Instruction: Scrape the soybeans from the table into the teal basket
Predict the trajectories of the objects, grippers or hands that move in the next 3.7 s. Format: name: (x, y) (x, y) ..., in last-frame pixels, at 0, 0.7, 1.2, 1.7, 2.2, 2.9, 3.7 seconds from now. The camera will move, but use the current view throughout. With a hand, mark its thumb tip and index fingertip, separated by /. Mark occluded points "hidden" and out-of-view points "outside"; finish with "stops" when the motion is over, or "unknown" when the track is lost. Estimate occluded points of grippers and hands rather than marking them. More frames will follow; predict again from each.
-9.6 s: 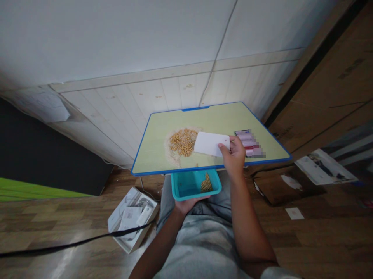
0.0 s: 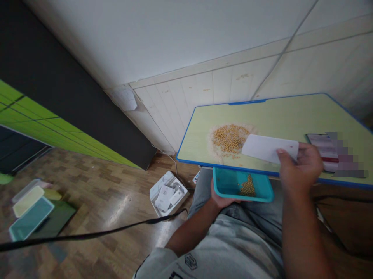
right hand: (276, 151)/(288, 149) (274, 151)/(285, 148) (270, 149)/(281, 148) stops

